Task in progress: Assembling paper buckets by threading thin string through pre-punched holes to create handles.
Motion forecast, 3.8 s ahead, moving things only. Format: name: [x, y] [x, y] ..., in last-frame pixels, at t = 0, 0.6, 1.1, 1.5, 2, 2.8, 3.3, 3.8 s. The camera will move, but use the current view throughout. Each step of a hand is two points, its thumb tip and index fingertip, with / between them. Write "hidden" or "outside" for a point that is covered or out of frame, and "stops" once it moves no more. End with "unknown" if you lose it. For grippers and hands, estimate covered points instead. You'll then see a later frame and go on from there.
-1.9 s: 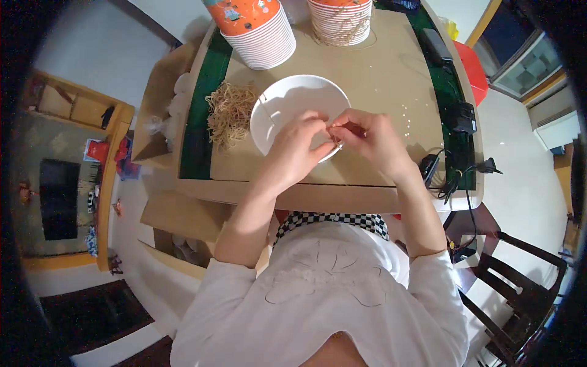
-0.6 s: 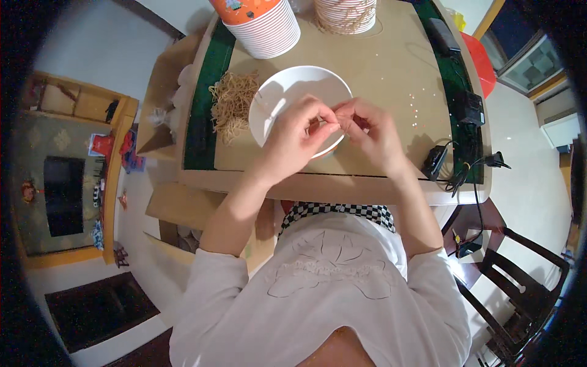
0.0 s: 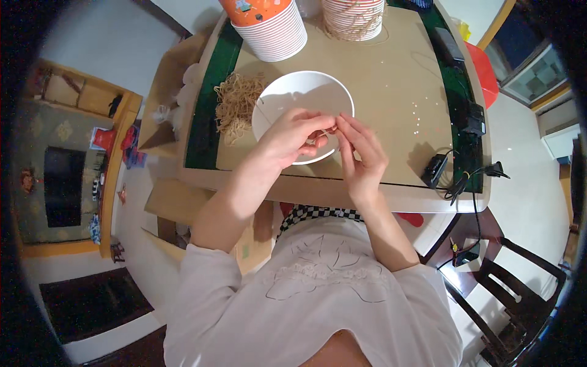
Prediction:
orange paper bucket with white interior: [303, 105] [303, 105] [303, 105] [303, 105] [304, 109] [313, 161] [301, 147] [305, 136]
thin tan string: [330, 131] [338, 126] [338, 127] [330, 121] [342, 136] [327, 112] [295, 100] [307, 99]
left hand: [331, 117]/[335, 125] [330, 121]/[334, 120] [331, 125]/[332, 121] [319, 115]/[319, 113] [331, 142]/[329, 143] [296, 108]/[305, 107] [246, 89]/[261, 84] [257, 100]/[262, 98]
right hand: [341, 135]/[341, 120] [344, 128]/[345, 126] [340, 131]/[344, 128] [339, 132]/[342, 130] [352, 138]/[352, 133] [344, 131]/[344, 118] [351, 139]/[345, 118] [359, 98]/[355, 88]

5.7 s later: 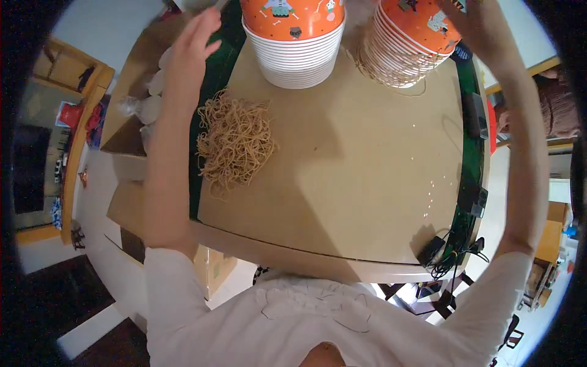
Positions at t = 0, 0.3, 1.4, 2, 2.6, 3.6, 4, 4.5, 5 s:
orange paper bucket with white interior: [424, 20] [436, 16] hidden hidden hidden hidden hidden hidden hidden
orange paper bucket with white interior: [293, 18] [284, 16] [295, 33] [365, 219] [344, 193] stops
orange paper bucket with white interior: hidden hidden [322, 72] [363, 191] [401, 139] [435, 169] stops
thin tan string: hidden hidden hidden hidden hidden hidden [218, 208] [284, 248] [181, 269]
left hand: [207, 26]/[213, 15] outside unknown
right hand: outside [346, 16]/outside unknown

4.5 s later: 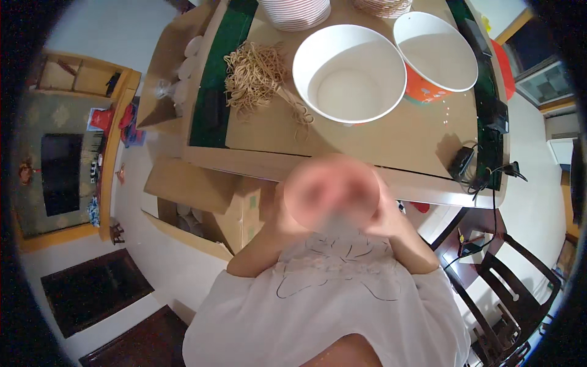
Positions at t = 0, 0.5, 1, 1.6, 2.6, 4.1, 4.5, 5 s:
thin tan string: [301, 119] [203, 135] [94, 277] [339, 159] [347, 168] [337, 154] [334, 147] [352, 159]
left hand: [335, 189]/[334, 183] [75, 240]/[90, 244] [84, 328]/[80, 321] [319, 158]/[320, 117] [338, 170]/[337, 171] [329, 156]/[329, 154] [330, 152]/[329, 149] [345, 158]/[348, 147]
right hand: [339, 199]/[336, 164] [266, 124]/[258, 105] [270, 120]/[259, 98] [351, 173]/[355, 154] [355, 176]/[359, 166] [351, 127]/[349, 112] [391, 143]/[389, 138] [350, 170]/[353, 160]

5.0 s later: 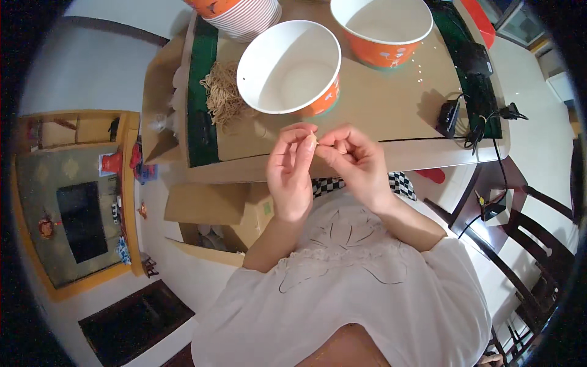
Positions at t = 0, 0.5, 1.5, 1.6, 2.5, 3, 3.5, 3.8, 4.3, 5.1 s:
orange paper bucket with white interior: [291, 70] [286, 67] [292, 78] [291, 78] [286, 74] [287, 75] [287, 75] [287, 72] [285, 75] [279, 77]
thin tan string: [316, 142] [365, 113] [341, 105] [339, 103] [333, 115] [333, 134] [327, 126] [325, 109] [326, 104] [314, 97]
left hand: [309, 142]/[309, 132] [265, 101]/[269, 84] [286, 116]/[289, 100] [286, 118]/[293, 100] [314, 107]/[319, 90] [326, 126]/[319, 135] [320, 128]/[315, 126] [304, 99]/[311, 88] [314, 102]/[318, 95] [304, 83]/[304, 82]
right hand: [318, 153]/[319, 143] [366, 118]/[366, 115] [345, 108]/[343, 107] [344, 107]/[343, 106] [335, 114]/[338, 114] [335, 139]/[336, 135] [331, 131]/[335, 130] [328, 110]/[333, 110] [327, 106]/[331, 105] [316, 126]/[319, 118]

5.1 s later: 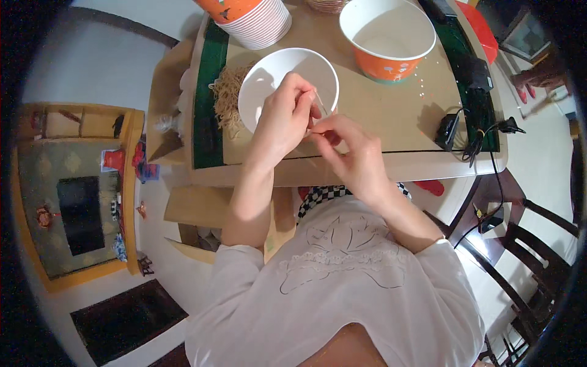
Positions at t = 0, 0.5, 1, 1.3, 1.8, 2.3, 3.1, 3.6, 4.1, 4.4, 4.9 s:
orange paper bucket with white interior: [286, 88] [278, 94] [287, 94] [281, 101] stops
thin tan string: [318, 108] [327, 132] [322, 130] [317, 137] [322, 111] [325, 117] [302, 158] [297, 160] [317, 120] [321, 116] [313, 111]
left hand: [310, 94]/[310, 94] [310, 100]/[308, 95] [323, 145]/[317, 141] [312, 145]/[312, 138] [316, 124]/[322, 122] [321, 125]/[318, 122] [318, 109]/[323, 115] [318, 117]/[322, 119] [318, 120]/[322, 115] [312, 116]/[312, 112] [298, 105]/[296, 91]
right hand: [319, 136]/[322, 129] [327, 107]/[332, 100] [323, 112]/[328, 109] [328, 113]/[327, 108] [329, 107]/[326, 102] [331, 117]/[332, 113] [331, 125]/[328, 110] [336, 122]/[332, 109] [330, 119]/[332, 117] stops

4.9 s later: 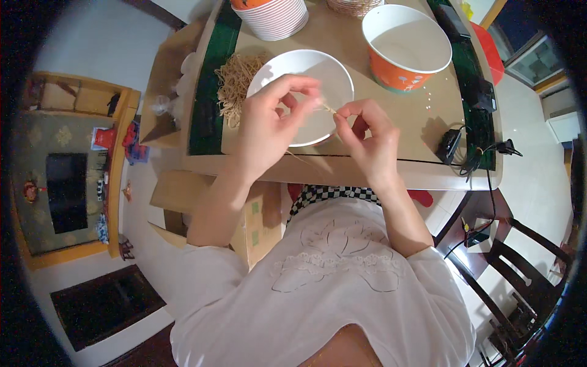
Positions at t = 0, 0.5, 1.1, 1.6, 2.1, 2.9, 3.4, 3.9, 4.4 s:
orange paper bucket with white interior: [301, 92] [301, 92] [301, 92] [301, 92] [313, 87] [319, 79] [318, 86] [316, 107] [318, 103]
thin tan string: [327, 108] [329, 108] [325, 106] [324, 114] [310, 123] [316, 130] [323, 146] [370, 140] [290, 138]
left hand: [315, 100]/[315, 86] [320, 113]/[322, 103] [316, 105]/[313, 94] [315, 117]/[313, 110] [279, 101]/[284, 101] [314, 142]/[317, 142] [306, 136]/[306, 115] [259, 118]/[269, 119] [348, 167]/[366, 146]
right hand: [339, 119]/[344, 118] [338, 117]/[345, 116] [334, 118]/[340, 115] [332, 120]/[335, 113] [338, 130]/[335, 123] [324, 126]/[323, 120] [310, 180]/[307, 175] [494, 165]/[487, 169] [526, 182]/[505, 208]

